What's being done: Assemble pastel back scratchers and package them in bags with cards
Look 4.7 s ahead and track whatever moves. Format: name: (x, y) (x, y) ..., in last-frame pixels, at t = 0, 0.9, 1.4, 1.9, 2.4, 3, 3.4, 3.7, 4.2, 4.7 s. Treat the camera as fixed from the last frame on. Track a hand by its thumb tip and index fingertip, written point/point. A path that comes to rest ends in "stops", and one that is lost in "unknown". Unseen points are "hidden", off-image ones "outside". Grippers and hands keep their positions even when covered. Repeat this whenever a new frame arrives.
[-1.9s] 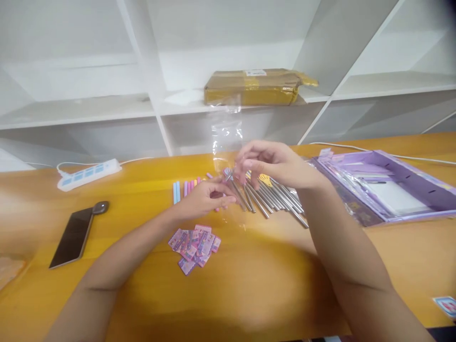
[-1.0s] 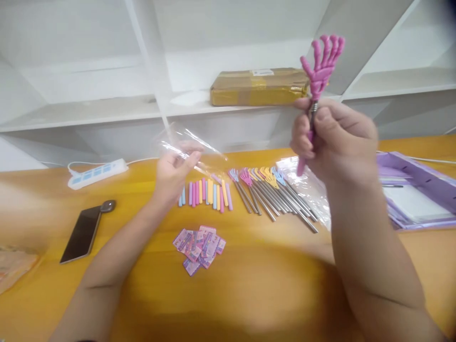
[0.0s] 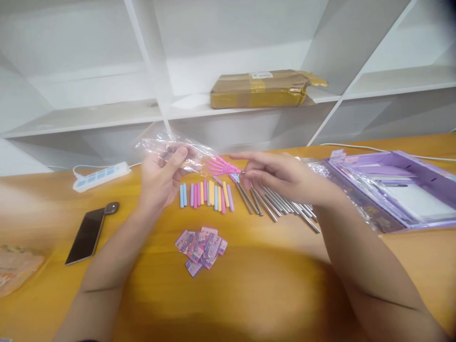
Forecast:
pink back scratcher: (244, 173) (235, 172) (214, 157) (199, 156) (204, 164) (194, 157) (190, 151) (194, 152) (203, 156) (202, 155)
clear plastic bag: (180, 154) (187, 153) (160, 140) (131, 137) (157, 142) (173, 145) (182, 143) (190, 147) (195, 146) (190, 141)
left hand: (188, 149)/(185, 150) (210, 161)/(199, 154) (182, 146)/(172, 141) (194, 150)/(185, 153) (204, 156)/(197, 157) (218, 168)/(211, 167) (218, 169)/(213, 168) (216, 164)/(211, 162) (222, 174)/(220, 176) (234, 187)/(225, 185)
right hand: (246, 173)/(227, 159) (234, 172)/(224, 152) (245, 170)/(255, 181) (245, 176)/(242, 177) (245, 181)/(241, 177) (235, 187)/(238, 171) (236, 201)/(230, 173) (243, 190)/(232, 181) (232, 180)/(236, 181) (229, 180)/(236, 178)

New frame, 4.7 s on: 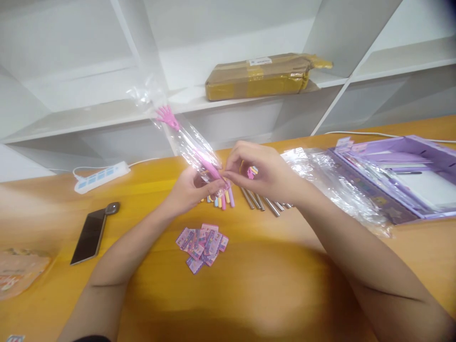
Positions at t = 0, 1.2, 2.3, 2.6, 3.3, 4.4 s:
pink back scratcher: (195, 152) (198, 154) (209, 150) (204, 154) (194, 187) (191, 189)
clear plastic bag: (181, 137) (180, 131) (200, 126) (195, 128) (190, 174) (186, 174)
left hand: (229, 184)/(221, 182) (221, 198)/(222, 182) (215, 199)/(224, 172) (205, 181)/(210, 172) (189, 148)/(185, 149) (177, 142)/(167, 142)
right hand: (224, 176)/(232, 174) (220, 185)/(224, 201) (228, 193)/(235, 203) (223, 191)/(229, 203) (208, 216)/(216, 219) (220, 245)/(219, 242)

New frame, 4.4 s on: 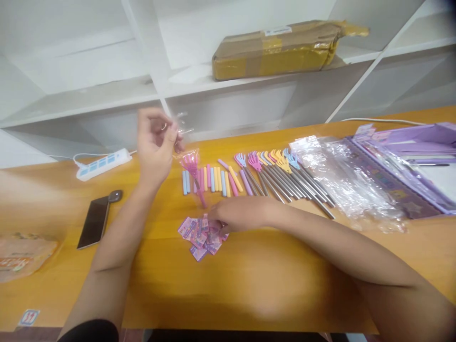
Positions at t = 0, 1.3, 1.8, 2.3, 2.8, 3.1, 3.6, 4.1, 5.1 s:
pink back scratcher: (195, 178) (197, 194) (199, 192) (202, 193) stops
clear plastic bag: (190, 161) (196, 181) (198, 179) (200, 178) (200, 180) stops
pink and purple printed card: (214, 226) (195, 131) (190, 141) (193, 146) (195, 149) (195, 150) (199, 157) (194, 160) (198, 159)
left hand: (180, 124)/(169, 124) (159, 131)/(191, 136) (157, 129)/(187, 136) (159, 130)/(194, 135) (153, 132)/(189, 138) (151, 130)/(192, 139) (156, 135)/(192, 140) (158, 132)/(188, 134) (194, 158)/(202, 135)
right hand: (224, 235)/(223, 232) (205, 127)/(211, 128) (205, 137)/(205, 136) (214, 134)/(198, 141) (218, 132)/(197, 142) (221, 131)/(200, 143) (218, 136)/(198, 150) (216, 148)/(195, 154) (202, 156)/(198, 133)

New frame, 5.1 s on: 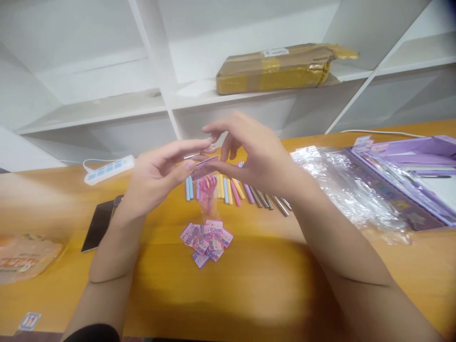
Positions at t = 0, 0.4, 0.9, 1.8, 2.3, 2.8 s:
left hand: (201, 165)/(209, 145) (208, 174)/(209, 141) (210, 175)/(212, 163) (207, 162)/(206, 166) (211, 172)/(206, 164) (205, 174)/(204, 165)
right hand: (208, 163)/(205, 143) (220, 150)/(216, 155) (221, 161)/(216, 168) (224, 161)/(226, 171) (206, 174)/(215, 157) (211, 172)/(203, 157)

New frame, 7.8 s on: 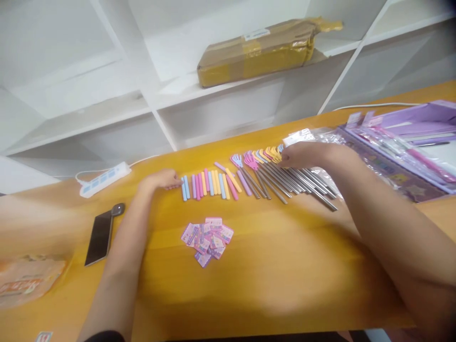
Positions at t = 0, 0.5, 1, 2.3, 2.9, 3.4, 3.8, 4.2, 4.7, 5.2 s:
light blue handle grip: (184, 189) (180, 191) (177, 180) (190, 179) (187, 171) (171, 163) (172, 155) (179, 156) (183, 159) (189, 161)
blue-claw metal back scratcher: (246, 176) (246, 176) (255, 161) (276, 150) (273, 144) (249, 133) (239, 135) (243, 136) (243, 142) (245, 147)
left hand: (185, 185)/(174, 188) (185, 187)/(175, 189) (183, 175)/(177, 182) (199, 180)/(206, 175) (191, 175)/(202, 162) (176, 168)/(179, 161) (168, 162)/(174, 155) (174, 162)/(181, 157) (180, 164)/(186, 158) (183, 167)/(191, 164)
right hand: (278, 164)/(289, 167) (247, 175)/(255, 177) (251, 156)/(258, 163) (285, 129)/(273, 151) (302, 118)/(267, 127) (305, 114)/(302, 109) (288, 125)/(289, 121) (285, 127)/(289, 126) (280, 135)/(279, 135) (279, 138)/(279, 142)

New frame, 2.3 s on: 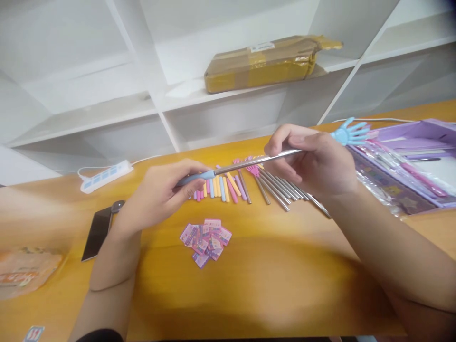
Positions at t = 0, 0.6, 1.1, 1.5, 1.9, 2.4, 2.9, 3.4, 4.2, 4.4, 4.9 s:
light blue handle grip: (196, 178) (194, 171) (178, 162) (179, 155) (186, 156) (190, 158) (196, 161) (200, 165) (211, 169) stops
blue-claw metal back scratcher: (278, 155) (276, 149) (253, 138) (243, 139) (247, 141) (246, 147) (249, 151) (243, 158) (239, 164) (238, 166) (237, 167)
left hand: (203, 180)/(209, 175) (196, 174)/(207, 163) (182, 167)/(185, 161) (174, 161)/(180, 155) (180, 162)/(186, 157) (185, 164)/(192, 159) (189, 166)/(196, 164) (193, 170)/(200, 168) (204, 172)/(210, 173) stops
right hand: (287, 136)/(275, 156) (304, 127)/(271, 134) (306, 124)/(304, 118) (290, 133)/(291, 130) (287, 134)/(291, 134) (283, 141)/(282, 142) (281, 144)/(282, 147) (273, 154)/(268, 158) (268, 157)/(257, 164) (261, 161)/(251, 167) (258, 163)/(248, 167)

